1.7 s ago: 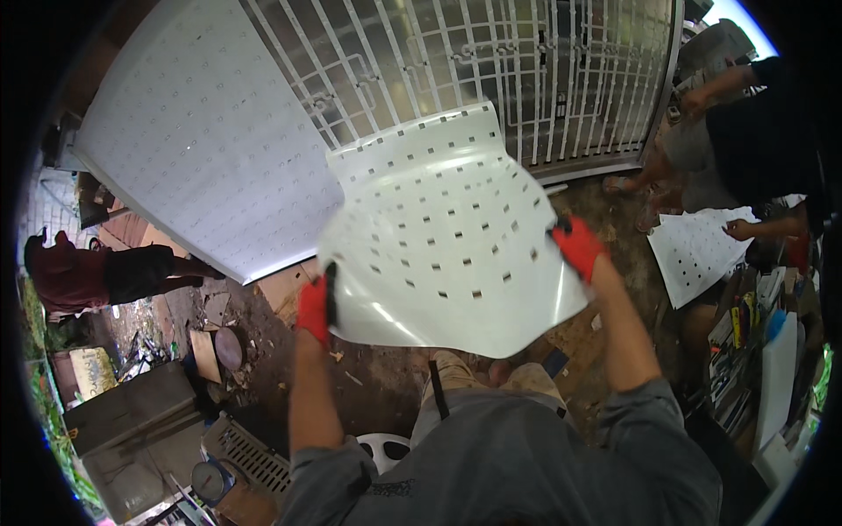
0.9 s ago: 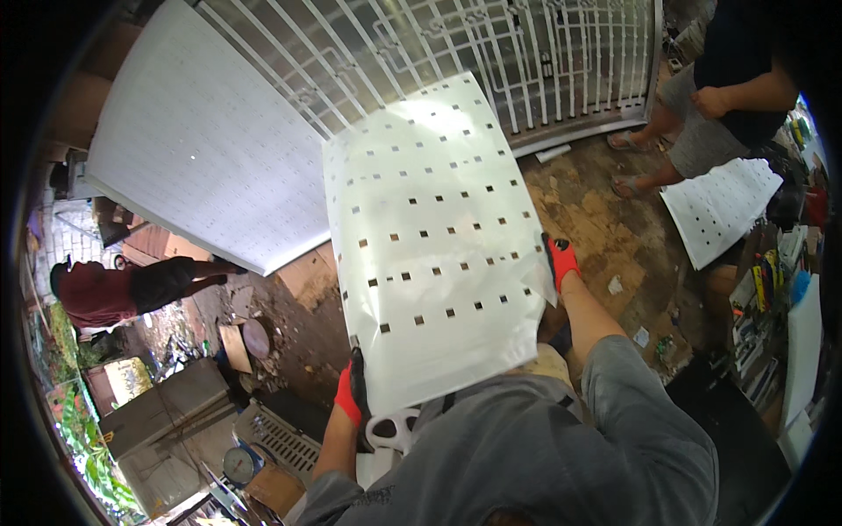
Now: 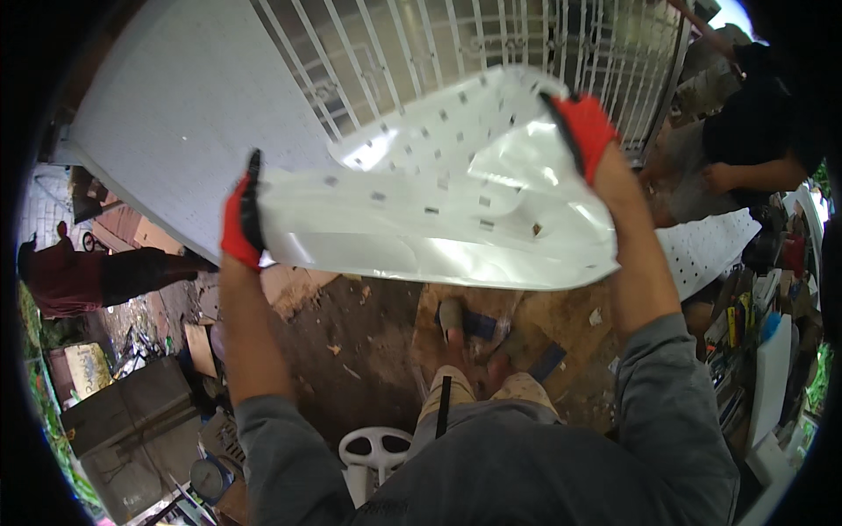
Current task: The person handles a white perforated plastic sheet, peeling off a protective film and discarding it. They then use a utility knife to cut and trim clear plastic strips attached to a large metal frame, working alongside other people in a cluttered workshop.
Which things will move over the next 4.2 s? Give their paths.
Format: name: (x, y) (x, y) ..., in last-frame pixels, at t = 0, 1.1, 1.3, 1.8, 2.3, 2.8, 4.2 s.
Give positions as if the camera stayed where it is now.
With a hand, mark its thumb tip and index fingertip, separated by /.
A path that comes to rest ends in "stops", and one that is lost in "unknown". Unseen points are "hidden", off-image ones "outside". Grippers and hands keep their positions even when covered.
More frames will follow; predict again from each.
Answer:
white perforated plastic sheet: (447, 197) (471, 303) (473, 303) (456, 293) (472, 287) (472, 241) (443, 221)
left hand: (260, 174)/(283, 177) (382, 404)/(378, 398) (370, 419)/(364, 409) (288, 294)/(308, 257) (391, 398)/(388, 395) (361, 280)/(356, 278) (348, 182)/(352, 190)
right hand: (549, 115)/(565, 119) (561, 334)/(573, 320) (567, 345)/(573, 343) (603, 199)/(609, 189) (557, 365)/(559, 363) (553, 267)/(558, 270) (513, 134)/(516, 145)

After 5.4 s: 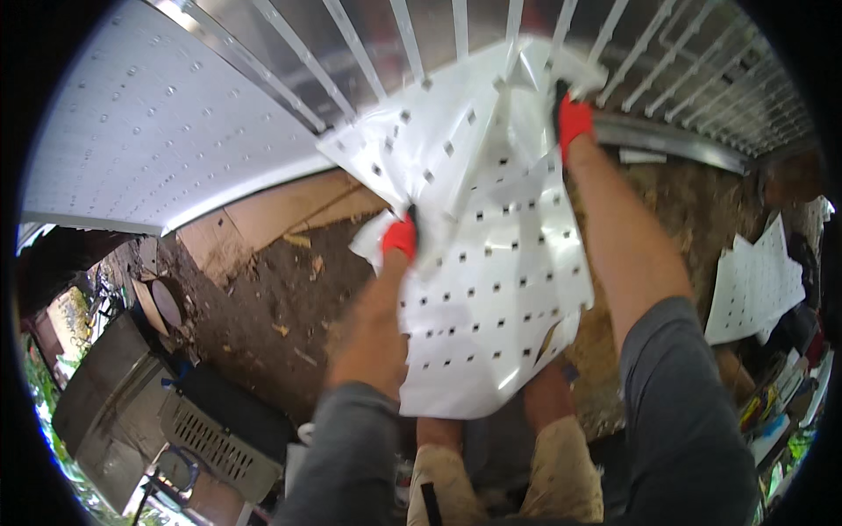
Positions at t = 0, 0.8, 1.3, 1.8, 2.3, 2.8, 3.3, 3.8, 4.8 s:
white perforated plastic sheet: (480, 230) (492, 250) (507, 321) (631, 426) (737, 506) hidden hidden hidden hidden
left hand: (402, 206)/(406, 212) (480, 353)/(496, 360) (430, 442)/(434, 443) (393, 487)/(403, 454) unknown
right hand: (558, 80)/(560, 94) (588, 178)/(588, 184) (608, 341)/(600, 329) (675, 464)/(664, 467) outside unknown

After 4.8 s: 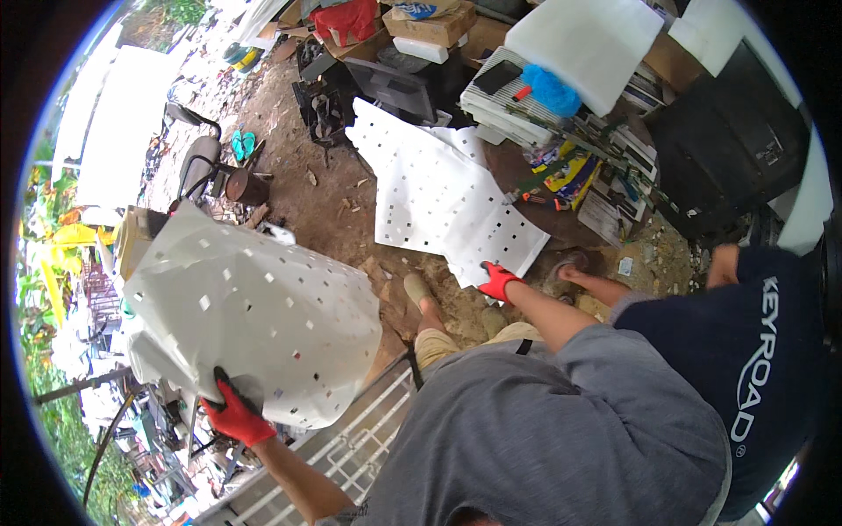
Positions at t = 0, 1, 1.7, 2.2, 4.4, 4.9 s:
white perforated plastic sheet: (257, 316) (346, 282) (337, 289) (270, 244) (122, 88) (122, 75)
white perforated plastic sheet: (441, 197) (419, 182) (404, 207) (362, 172) (166, 52) (159, 45)
left hand: (217, 376)/(205, 375) (299, 330)/(293, 330) (326, 327)/(321, 328) (260, 273)/(256, 273) unknown
right hand: (478, 289)/(482, 263) (451, 144)/(462, 115) (412, 272)/(421, 264) (386, 192)/(395, 182) unknown

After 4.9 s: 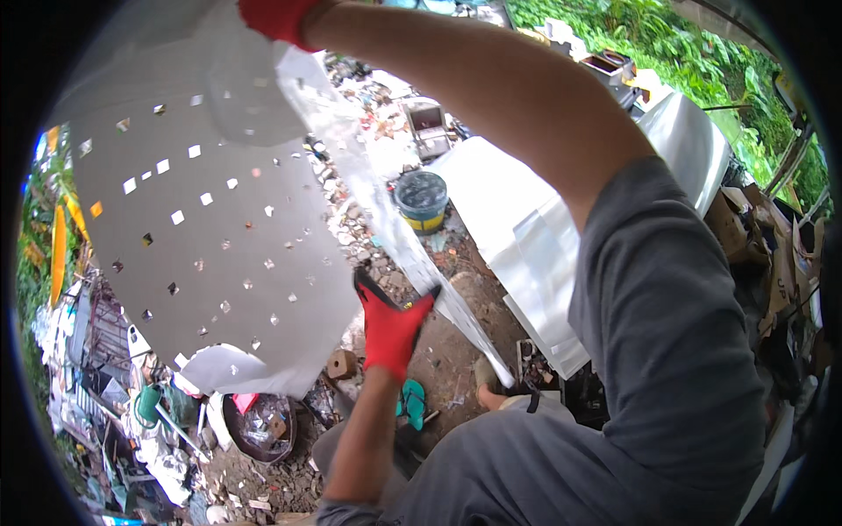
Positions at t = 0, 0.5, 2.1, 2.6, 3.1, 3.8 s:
white perforated plastic sheet: (204, 210) (250, 120) (258, 212) (568, 45) (580, 123) (580, 123)
white perforated plastic sheet: (382, 217) (296, 235) (302, 246) (595, 55) (586, 134) (586, 134)
left hand: (425, 301)/(359, 278) (248, 256)/(243, 249) (295, 172)/(290, 173) outside (355, 217)/(345, 224) (365, 188)/(364, 192)
right hand: outside (318, 88)/(293, 69) (316, 188)/(308, 180) (609, 44)/(631, 49) (578, 138)/(580, 144) (470, 294)/(476, 308)

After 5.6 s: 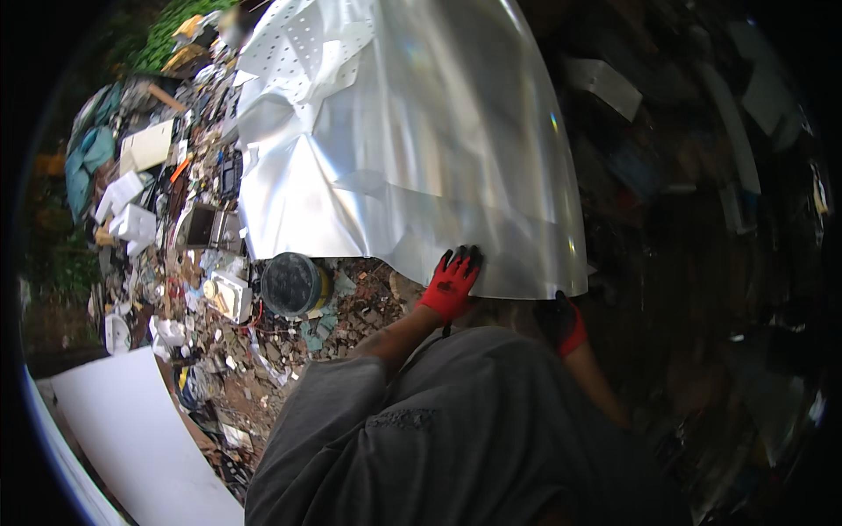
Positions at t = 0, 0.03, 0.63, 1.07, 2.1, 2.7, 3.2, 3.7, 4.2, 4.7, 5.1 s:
large shiny translucent plastic film: (414, 151) (413, 151) (403, 165) (405, 168) (415, 147) (472, 52) (472, 52) (472, 52) hidden hidden hidden
left hand: (476, 300)/(477, 260) (476, 300)/(477, 260) (425, 272)/(432, 280) (423, 266)/(433, 274) (449, 292)/(450, 296) (579, 254)/(593, 233) (543, 266)/(547, 245) (557, 245)/(546, 227) (627, 254)/(613, 238) (684, 280)/(676, 272) (687, 262)/(678, 252)
right hand: (558, 291)/(545, 289) (558, 291)/(545, 290) (573, 292)/(567, 291) (571, 285)/(564, 291) (584, 309)/(572, 307) (713, 446)/(734, 456) (693, 495)/(702, 505) (694, 452)/(697, 459) (692, 395)/(689, 395) (717, 384)/(712, 385) (718, 365)/(711, 369)

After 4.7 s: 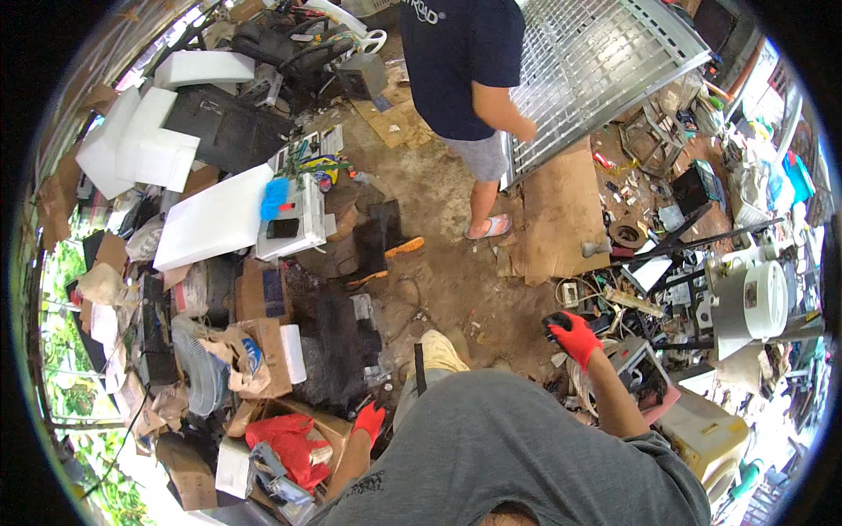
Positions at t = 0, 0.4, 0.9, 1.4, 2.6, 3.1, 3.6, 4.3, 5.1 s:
left hand: (387, 409)/(383, 403) (373, 357)/(366, 358) (353, 198)/(349, 208) (341, 227)/(337, 234) (314, 107)/(313, 113) (335, 96)/(333, 105) (367, 39)/(367, 43) (388, 29)/(392, 29) (401, 22)/(399, 25)
right hand: (548, 328)/(550, 320) (522, 280)/(530, 280) (520, 241)/(523, 252) (484, 186)/(490, 199) (407, 106)/(417, 114) (429, 83)/(438, 94) (468, 61)/(474, 67) (439, 65)/(438, 76) (447, 58)/(443, 61)

